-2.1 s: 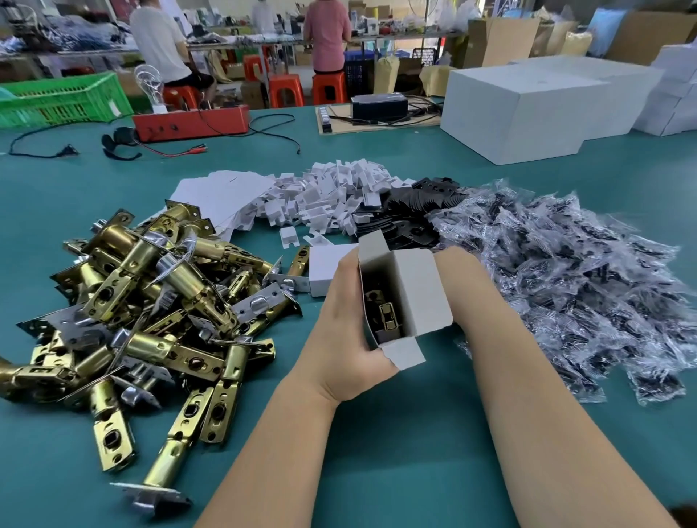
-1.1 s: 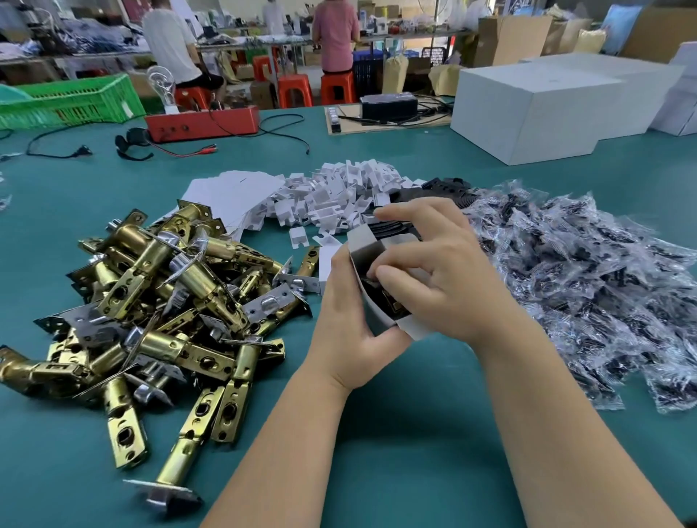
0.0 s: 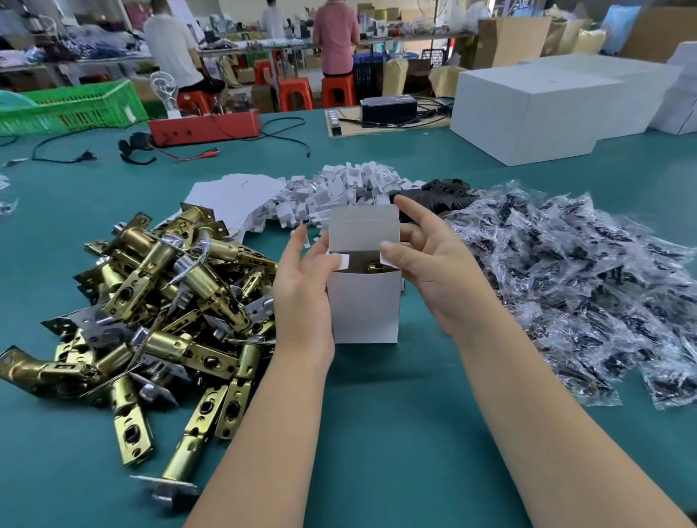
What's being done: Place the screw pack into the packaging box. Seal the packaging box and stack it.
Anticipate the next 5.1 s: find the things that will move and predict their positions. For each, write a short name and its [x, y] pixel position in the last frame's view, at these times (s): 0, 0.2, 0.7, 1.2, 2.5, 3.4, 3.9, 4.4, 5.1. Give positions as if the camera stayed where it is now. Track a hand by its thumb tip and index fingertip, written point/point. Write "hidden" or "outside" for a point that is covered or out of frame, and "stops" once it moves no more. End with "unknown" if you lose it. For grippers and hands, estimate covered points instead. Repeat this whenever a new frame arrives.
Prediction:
white packaging box: [364, 296] [362, 301] [354, 302] [349, 303] [354, 255] [352, 257] [348, 259] [354, 250] [354, 250]
left hand: [339, 258]/[318, 219] [339, 254]/[347, 237] [347, 253]/[345, 230] [346, 244]/[355, 236] [333, 245]/[317, 242] [375, 281]/[311, 250] [382, 289]/[312, 264] [341, 230]/[323, 196] [287, 216]/[272, 214]
right hand: [379, 245]/[387, 199] [385, 250]/[369, 233] [375, 258]/[372, 241] [379, 238]/[372, 234] [387, 247]/[409, 226] [394, 262]/[399, 231] [399, 263]/[391, 240] [401, 253]/[396, 236] [397, 256]/[390, 251]

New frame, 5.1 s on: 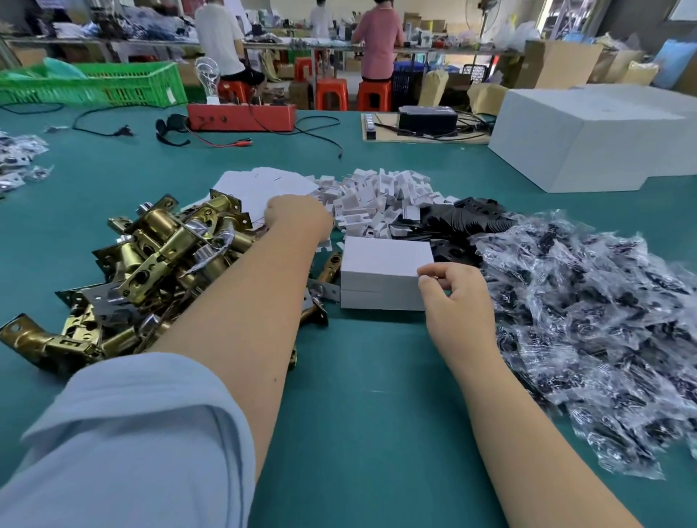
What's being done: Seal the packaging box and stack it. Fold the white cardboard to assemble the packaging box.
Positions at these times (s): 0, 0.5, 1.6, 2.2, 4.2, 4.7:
white folding cardboard box: [261, 191] [266, 191] [338, 200] [411, 270] [361, 294] [390, 321]
left hand: [313, 216]/[297, 212] [311, 234]/[291, 216] [315, 240]/[275, 158] [405, 313]/[390, 248] [337, 240]/[371, 259] [370, 251]/[377, 286]
right hand: [425, 274]/[418, 268] [424, 272]/[416, 268] [412, 248]/[391, 244] [433, 277]/[431, 245] [413, 298]/[393, 272] [407, 275]/[413, 309]

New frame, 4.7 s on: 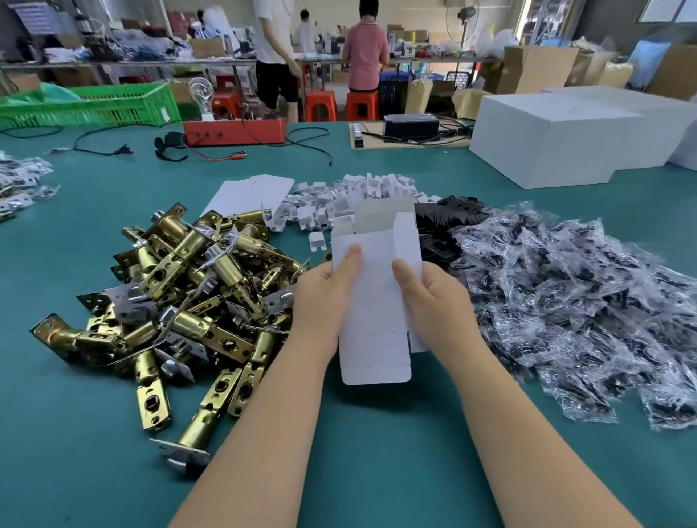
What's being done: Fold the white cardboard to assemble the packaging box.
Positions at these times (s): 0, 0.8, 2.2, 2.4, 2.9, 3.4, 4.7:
white folding cardboard box: [376, 294] [404, 292] [395, 319] [397, 325] [386, 350] [413, 358] [425, 260]
left hand: [359, 244]/[367, 274] [383, 263]/[357, 300] [376, 262]/[379, 245] [365, 254]/[381, 262] [371, 259]/[371, 245] [378, 259]/[409, 264] [361, 239]/[363, 230]
right hand: [393, 262]/[400, 293] [447, 250]/[439, 284] [406, 270]/[407, 244] [399, 269]/[398, 255] [396, 266]/[406, 289] [394, 271]/[403, 259] [431, 262]/[425, 257]

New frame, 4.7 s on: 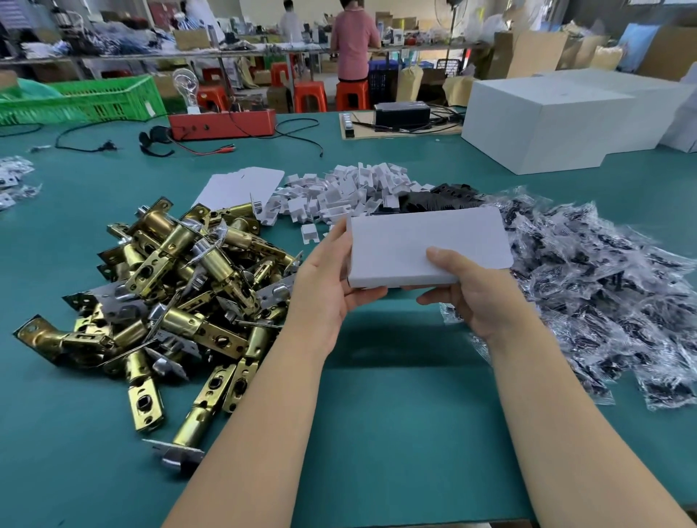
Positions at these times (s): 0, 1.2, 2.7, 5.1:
white folding cardboard box: [419, 248] [415, 249] [384, 295] hidden
left hand: [354, 228]/[355, 220] [365, 241]/[350, 210] [340, 241]/[371, 221] unknown
right hand: [425, 250]/[419, 245] [418, 252]/[416, 244] [439, 240]/[426, 243] unknown

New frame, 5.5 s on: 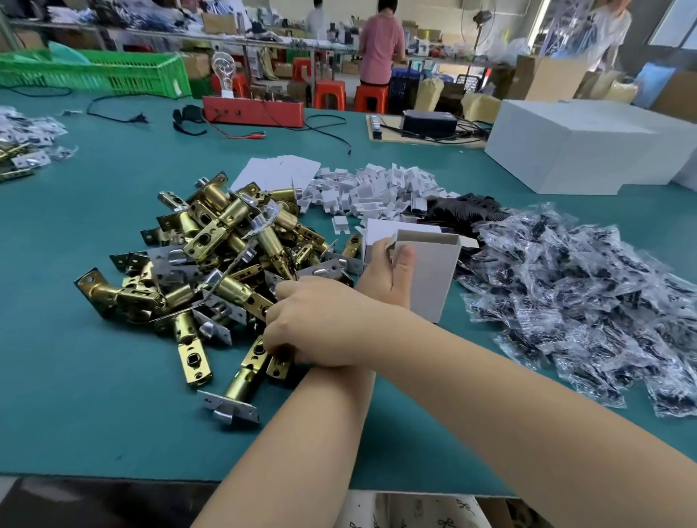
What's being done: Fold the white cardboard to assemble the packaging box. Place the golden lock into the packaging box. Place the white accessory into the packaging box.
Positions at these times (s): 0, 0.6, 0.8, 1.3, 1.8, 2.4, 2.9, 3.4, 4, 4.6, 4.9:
golden lock latch: [323, 298] [394, 215] [464, 198] [425, 231] hidden hidden hidden hidden hidden hidden hidden
small white plastic accessory: hidden hidden hidden hidden hidden hidden [418, 202] [455, 237] [413, 259] hidden hidden

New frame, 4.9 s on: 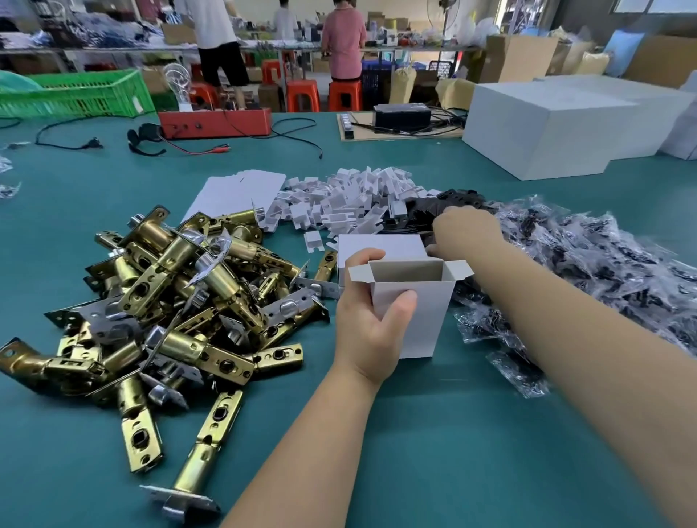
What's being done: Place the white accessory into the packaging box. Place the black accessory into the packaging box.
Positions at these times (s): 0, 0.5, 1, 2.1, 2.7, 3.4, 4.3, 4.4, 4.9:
flat black plate accessory: hidden [430, 211] [462, 229] [411, 245] [411, 254] [410, 266] hidden hidden hidden
left hand: [408, 295]/[391, 256] [408, 292]/[391, 255] [408, 291]/[391, 257] [410, 280]/[385, 240] [409, 279]/[389, 236] [405, 291]/[394, 253] [416, 279]/[404, 271] [400, 274]/[388, 288] [395, 272]/[375, 317]
right hand: [430, 242]/[445, 239] [448, 190]/[454, 203] [451, 224]/[464, 223] [427, 227]/[412, 209] [408, 264]/[405, 283] [417, 265]/[419, 265] [464, 221]/[444, 218] [480, 248]/[453, 239] [470, 284]/[464, 291]

